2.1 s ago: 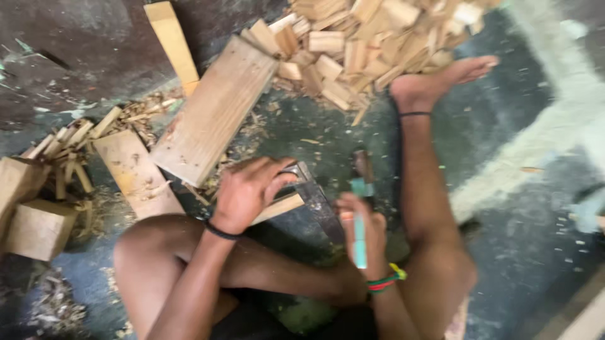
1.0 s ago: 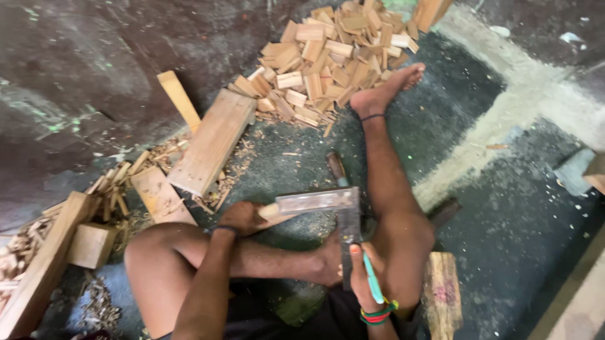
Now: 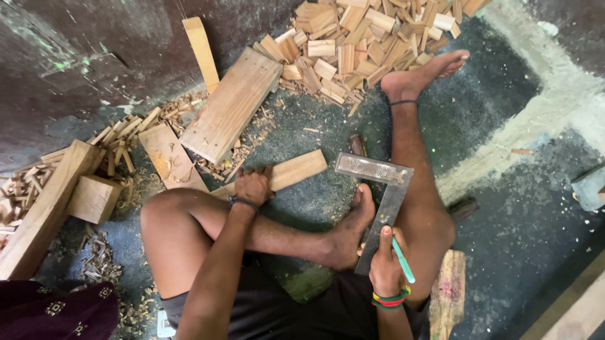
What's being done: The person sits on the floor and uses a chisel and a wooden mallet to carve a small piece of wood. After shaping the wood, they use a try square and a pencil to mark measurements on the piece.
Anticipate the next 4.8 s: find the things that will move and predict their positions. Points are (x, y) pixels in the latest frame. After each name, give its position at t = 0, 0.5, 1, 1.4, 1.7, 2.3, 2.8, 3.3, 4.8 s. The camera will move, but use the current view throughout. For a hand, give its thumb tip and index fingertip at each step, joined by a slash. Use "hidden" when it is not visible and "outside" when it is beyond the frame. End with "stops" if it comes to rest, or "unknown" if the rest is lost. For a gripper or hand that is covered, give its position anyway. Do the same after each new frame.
metal try square: (394, 194) (388, 195) (386, 194) (385, 189) (380, 188) stops
turquoise pen: (402, 258) (396, 256) (396, 254) (392, 251) (390, 248) stops
long wooden strip with angled end: (267, 180) (271, 179) (296, 192) (265, 168) (269, 173) (283, 183) (270, 184) (275, 181) (263, 178)
left hand: (272, 196)/(269, 166) (282, 198)/(284, 162) (303, 204)/(303, 172) (274, 185)/(266, 153) (275, 191)/(269, 160) (289, 206)/(292, 164) (283, 183)/(283, 175) (283, 177)/(286, 173) (300, 188)/(289, 160)
right hand: (388, 228)/(376, 237) (385, 225)/(373, 234) (378, 222)/(367, 233) (379, 222)/(368, 231) stops

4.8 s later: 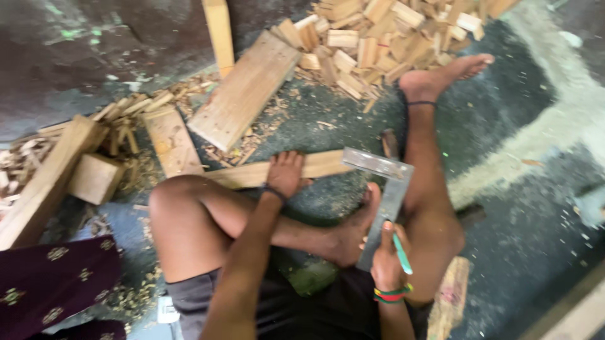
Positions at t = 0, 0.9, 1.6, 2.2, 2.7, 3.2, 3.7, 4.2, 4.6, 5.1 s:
metal try square: (393, 192) (416, 187) (420, 187) (418, 187) (442, 205) (404, 166) (372, 136) (313, 158) (307, 161) (310, 156)
turquoise pen: (401, 252) (416, 245) (419, 241) (417, 242) (434, 255) (408, 223) (385, 183) (332, 199) (359, 153) (356, 166)
long wooden strip with angled end: (274, 171) (300, 164) (307, 180) (291, 168) (260, 174) (269, 168) (288, 160) (269, 160) (272, 155) (272, 155)
left hand: (311, 184)/(302, 155) (330, 169)/(315, 145) (338, 195)/(332, 171) (313, 185)/(299, 158) (290, 188)/(287, 162) (296, 187)/(294, 163) (315, 171)/(308, 140) (300, 138)/(291, 134) (295, 138)/(286, 139) (295, 136)/(284, 138)
right hand: (390, 224)/(379, 230) (407, 218)/(395, 225) (410, 218)/(401, 221) (409, 223)/(398, 227) (428, 232)/(415, 233) (396, 204)/(386, 205) (370, 163)/(366, 170) (319, 186)/(322, 189) (341, 163)/(354, 136) (340, 177)/(352, 161)

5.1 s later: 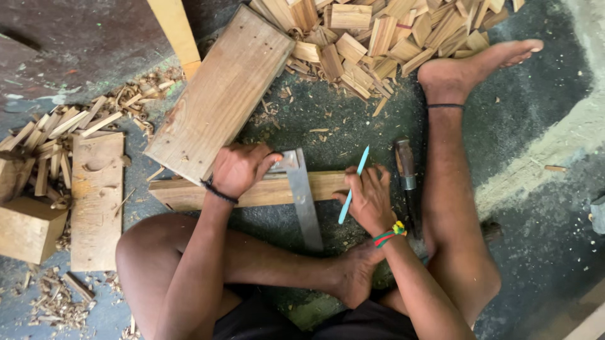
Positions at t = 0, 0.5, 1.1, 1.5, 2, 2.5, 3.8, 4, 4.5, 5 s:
turquoise pen: (354, 184) (350, 206) (355, 192) (331, 186) (336, 164) (338, 171) stops
long wooden strip with angled end: (253, 191) (251, 199) (255, 195) (249, 190) (256, 188) (255, 179) (256, 184) stops
left hand: (279, 158)/(264, 158) (279, 158)/(263, 159) (285, 170)/(282, 155) (281, 165)/(285, 149) (278, 158)/(280, 147) (284, 163)/(282, 145) (286, 160)/(284, 149) stops
right hand: (335, 196)/(349, 179) (333, 209)/(349, 201) (333, 200)/(349, 188) (311, 206)/(319, 171) (326, 162)/(329, 156) (330, 163)/(330, 154) (336, 162)/(333, 152) (336, 162)/(333, 152) (332, 161)/(333, 155) (330, 161)/(333, 155)

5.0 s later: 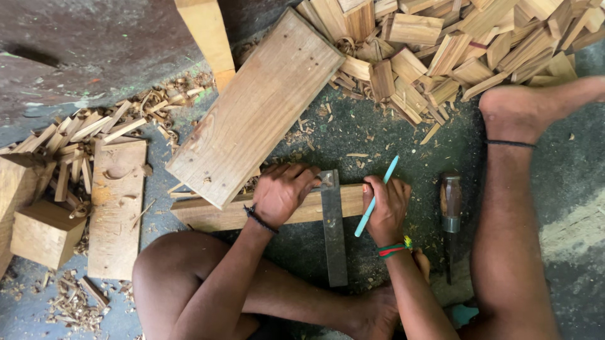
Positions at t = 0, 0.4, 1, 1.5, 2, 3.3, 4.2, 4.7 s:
turquoise pen: (376, 196) (409, 206) (372, 230) (368, 234) (370, 250) (369, 234) (422, 244) (424, 212)
right hand: (365, 186)/(368, 178) (396, 198)/(403, 174) (358, 212)/(362, 203) (354, 217)/(357, 207) (357, 235)/(358, 224) (357, 219)/(358, 207) (407, 229)/(410, 214) (410, 190)/(412, 182)

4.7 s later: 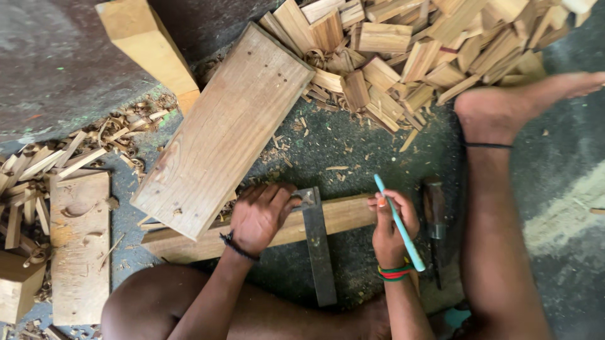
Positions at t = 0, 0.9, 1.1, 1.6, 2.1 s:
turquoise pen: (399, 223) (372, 237) (367, 248) (366, 262) (379, 297)
right hand: (384, 201)/(385, 193) (356, 218)/(360, 206) (349, 226)/(349, 215) (345, 239)/(342, 229) (354, 267)/(350, 260)

